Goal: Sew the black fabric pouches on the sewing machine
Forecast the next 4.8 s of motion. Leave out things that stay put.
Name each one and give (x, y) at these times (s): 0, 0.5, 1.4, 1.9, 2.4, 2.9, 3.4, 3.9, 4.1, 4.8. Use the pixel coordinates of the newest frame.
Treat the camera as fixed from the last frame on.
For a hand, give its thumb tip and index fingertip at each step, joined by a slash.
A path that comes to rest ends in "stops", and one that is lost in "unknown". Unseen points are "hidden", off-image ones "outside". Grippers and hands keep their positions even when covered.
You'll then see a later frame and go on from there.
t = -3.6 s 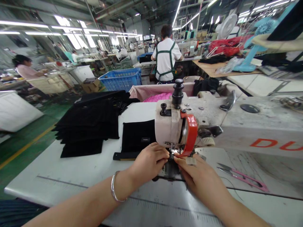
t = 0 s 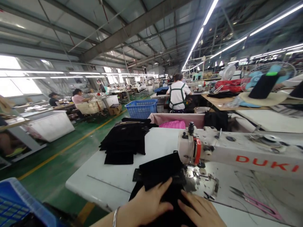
black fabric zipper pouch: (160, 183) (158, 190) (194, 225) (191, 225) (183, 223) (161, 193) (165, 183) (166, 179) (166, 180) (166, 177)
left hand: (172, 206)/(171, 179) (168, 191)/(168, 190) (178, 215)/(176, 217) (179, 219)/(176, 218) (173, 200)/(170, 200) (178, 169)/(178, 166) (181, 180)/(189, 174) (183, 179)/(189, 174) (183, 178)/(189, 174) (175, 208)/(192, 197)

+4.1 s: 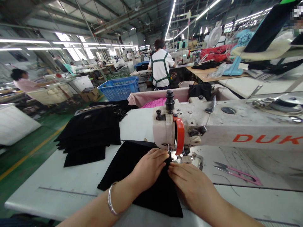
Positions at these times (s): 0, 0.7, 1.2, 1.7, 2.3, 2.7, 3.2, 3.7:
black fabric zipper pouch: (141, 177) (140, 174) (141, 175) (141, 175) (141, 171) (144, 162) (143, 162) (143, 148)
left hand: (165, 163)/(172, 157) (156, 202)/(174, 185) (157, 187)/(166, 177) (164, 208)/(179, 196) (168, 205)/(180, 197) (170, 197)/(180, 197) (171, 203)/(181, 202) (166, 178)/(174, 180)
right hand: (176, 180)/(165, 173) (191, 164)/(186, 162) (183, 218)/(179, 213) (179, 221)/(175, 224) (182, 214)/(176, 219) (186, 212)/(174, 206) (185, 206)/(177, 206) (179, 189)/(172, 184)

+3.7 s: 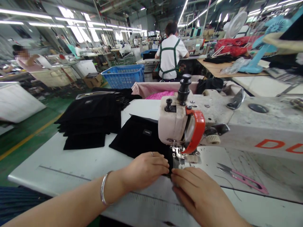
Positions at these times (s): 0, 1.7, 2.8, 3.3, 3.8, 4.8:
black fabric zipper pouch: (143, 140) hidden (143, 184) (142, 189) (142, 196) (142, 196)
right hand: (177, 185)/(170, 179) (186, 163)/(179, 162) (174, 182)/(167, 180) (174, 184)/(172, 173) unknown

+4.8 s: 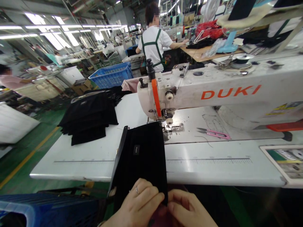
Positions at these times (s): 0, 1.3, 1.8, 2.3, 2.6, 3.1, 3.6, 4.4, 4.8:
black fabric zipper pouch: (141, 161) (142, 135) (140, 123) (140, 112) (139, 112) (138, 112) (138, 127) (139, 156) (138, 150)
left hand: (159, 206)/(165, 198) (157, 163)/(164, 163) (158, 142)/(163, 143) (157, 128)/(161, 130) (157, 125)/(160, 129) (152, 128)/(158, 126) unknown
right hand: (161, 205)/(167, 212) (169, 164)/(162, 162) (167, 148)/(162, 143) (168, 137)/(163, 131) (168, 137)/(164, 133) (174, 132)/(168, 130) (176, 134)/(174, 134) (169, 143)/(163, 143) (179, 154)/(177, 158)

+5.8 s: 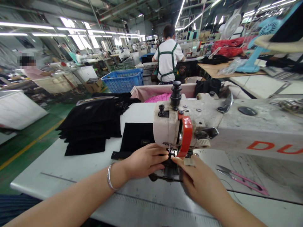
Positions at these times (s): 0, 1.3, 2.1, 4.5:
black fabric zipper pouch: (91, 115) (91, 115) (91, 115) (121, 177)
left hand: (165, 166)/(170, 160) (167, 159)/(170, 161) (165, 155)/(168, 156) (133, 183)/(136, 165)
right hand: (186, 170)/(174, 159) (179, 166)/(172, 163) (178, 162)/(170, 158) (167, 201)/(161, 189)

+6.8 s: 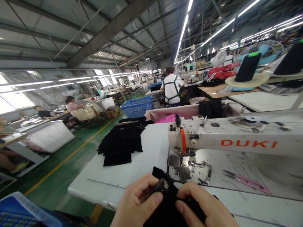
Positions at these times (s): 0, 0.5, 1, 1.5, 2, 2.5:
black fabric zipper pouch: (166, 205) (141, 207) (159, 183) (159, 181) (159, 181) (158, 178)
left hand: (165, 194)/(166, 198) (160, 178)/(157, 180) (179, 157)/(180, 157) (177, 169)/(182, 163) stops

